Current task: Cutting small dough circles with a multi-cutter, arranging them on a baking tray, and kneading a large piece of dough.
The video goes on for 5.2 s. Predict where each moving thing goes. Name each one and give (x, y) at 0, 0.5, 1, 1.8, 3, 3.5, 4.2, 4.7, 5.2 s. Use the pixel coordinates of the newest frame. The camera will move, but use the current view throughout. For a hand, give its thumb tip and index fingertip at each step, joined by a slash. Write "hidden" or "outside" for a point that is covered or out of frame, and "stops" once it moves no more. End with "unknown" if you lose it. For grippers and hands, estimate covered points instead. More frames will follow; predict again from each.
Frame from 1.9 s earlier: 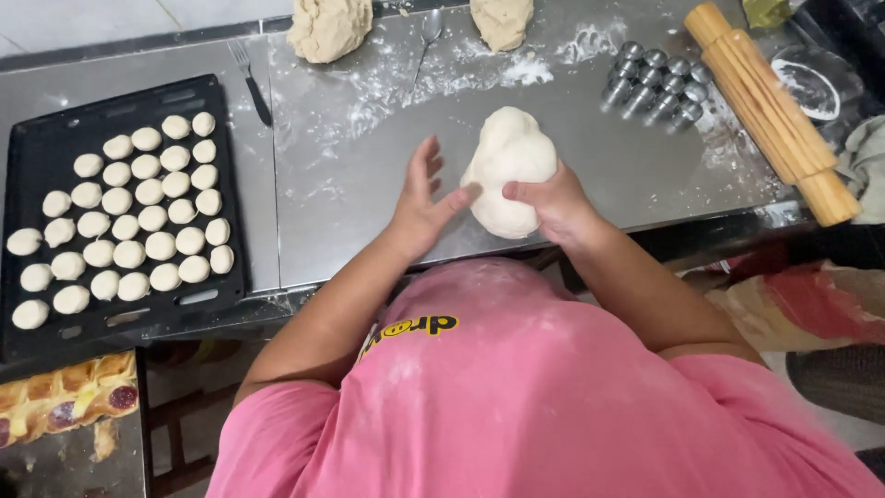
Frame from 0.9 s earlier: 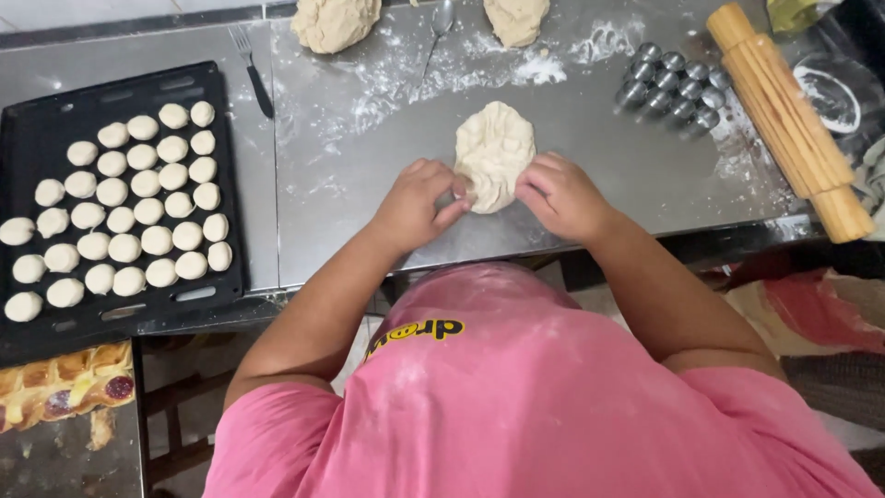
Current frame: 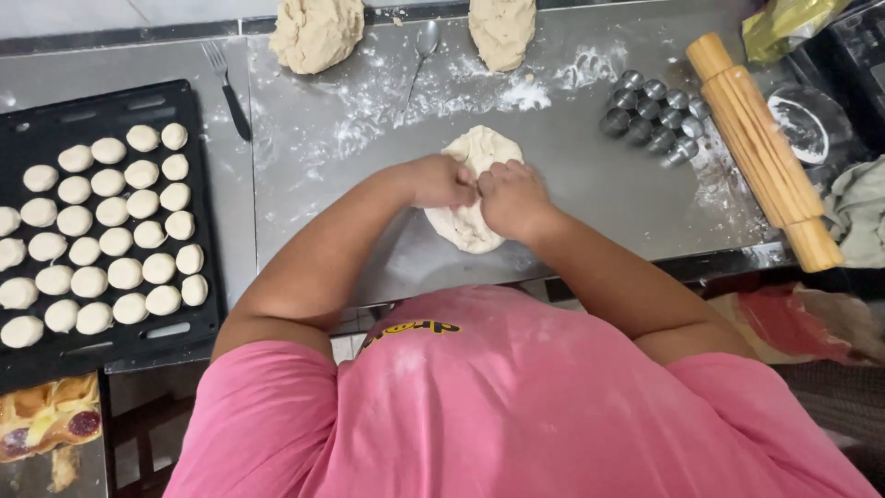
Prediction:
large smooth piece of white dough: (477, 191) (473, 188) (482, 186) (485, 186) (486, 212) (485, 203) (488, 236) (465, 243) (463, 254)
left hand: (479, 198)/(461, 206) (471, 183)/(466, 181) (488, 132)/(482, 136) (501, 244)/(488, 173) (481, 246)/(485, 180) (481, 259)/(479, 198) (466, 243)/(474, 214) (498, 261)/(497, 214) (544, 265)/(532, 222)
right hand: (484, 194)/(490, 194) (474, 161)/(483, 163) (505, 142)/(506, 153) (501, 238)/(497, 251) (499, 253)/(495, 186) (499, 267)/(491, 203) (503, 255)/(501, 220) (473, 269)/(469, 202) (492, 231)/(474, 194)

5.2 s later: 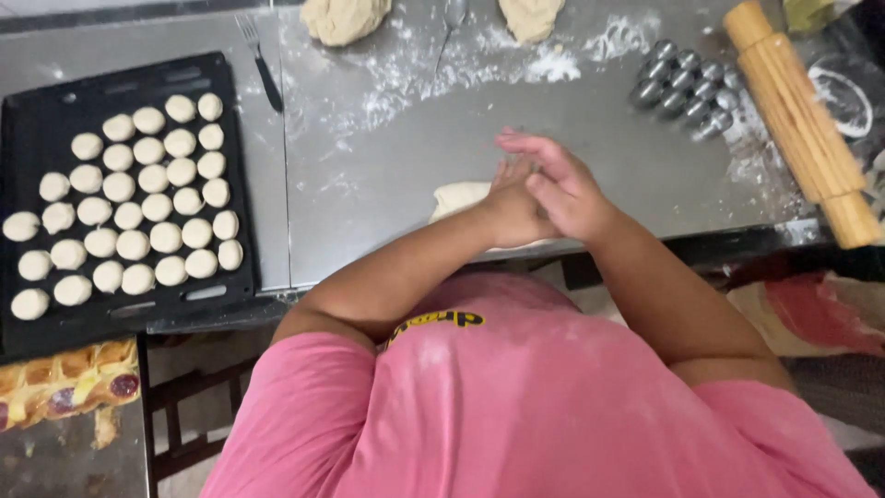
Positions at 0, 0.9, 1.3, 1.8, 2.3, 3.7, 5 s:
large smooth piece of white dough: (491, 212) (489, 215) (490, 218) (489, 218) (506, 218) (527, 200) (528, 203)
round metal flour bowl: (845, 101) (845, 101) (845, 101) (845, 101) (845, 101) outside (457, 104)
left hand: (571, 225)/(560, 183) (468, 201)/(452, 172) (450, 181)/(447, 179) (464, 207)/(446, 188) (485, 253)/(468, 220) (513, 203)/(489, 187) (453, 129)/(455, 137)
right hand: (523, 183)/(505, 149) (473, 258)/(491, 173) (432, 256)/(459, 171) (460, 235)/(480, 180) (526, 234)/(538, 189) outside (463, 144)/(495, 116)

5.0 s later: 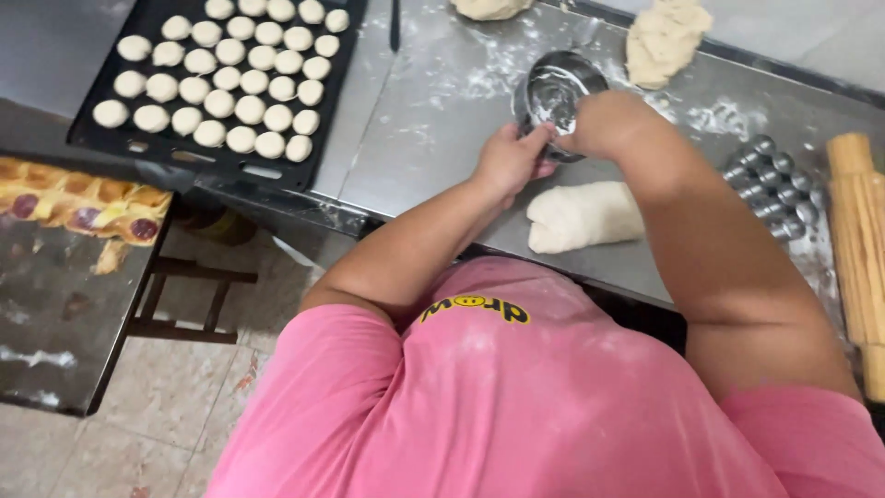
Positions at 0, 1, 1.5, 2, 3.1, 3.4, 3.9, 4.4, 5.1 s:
large smooth piece of white dough: (592, 216) (592, 216) (591, 212) (590, 213) (643, 160) (591, 196) stops
round metal flour bowl: (560, 102) (515, 86) stops
left hand: (551, 119)/(546, 130) (487, 155)/(468, 130) (475, 163)/(470, 152) (483, 166)/(479, 161) (485, 169)/(483, 172) (485, 173)/(483, 174) (487, 173)/(485, 175) (492, 174)/(481, 174) (494, 180)/(484, 178)
right hand: (550, 140)/(588, 130) (599, 197)/(588, 187) (601, 234)/(631, 182) (566, 203)/(567, 170) (646, 189)/(652, 146) (602, 209)/(609, 161) (544, 112)/(533, 85) (507, 134)/(495, 120) (628, 167)/(611, 160)

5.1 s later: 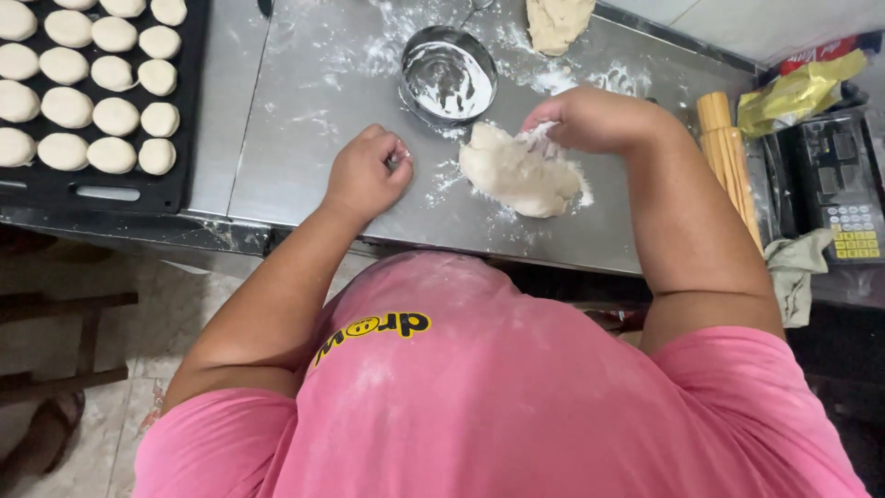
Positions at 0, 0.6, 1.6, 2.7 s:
large smooth piece of white dough: (521, 172) (519, 167) (503, 158) (509, 56)
left hand: (409, 162)/(399, 160) (413, 158)/(402, 156) (408, 150)/(405, 149) (343, 199)/(336, 191)
right hand: (546, 138)/(528, 131) (433, 183)/(439, 122) (505, 176)/(528, 140) (496, 90)/(491, 57)

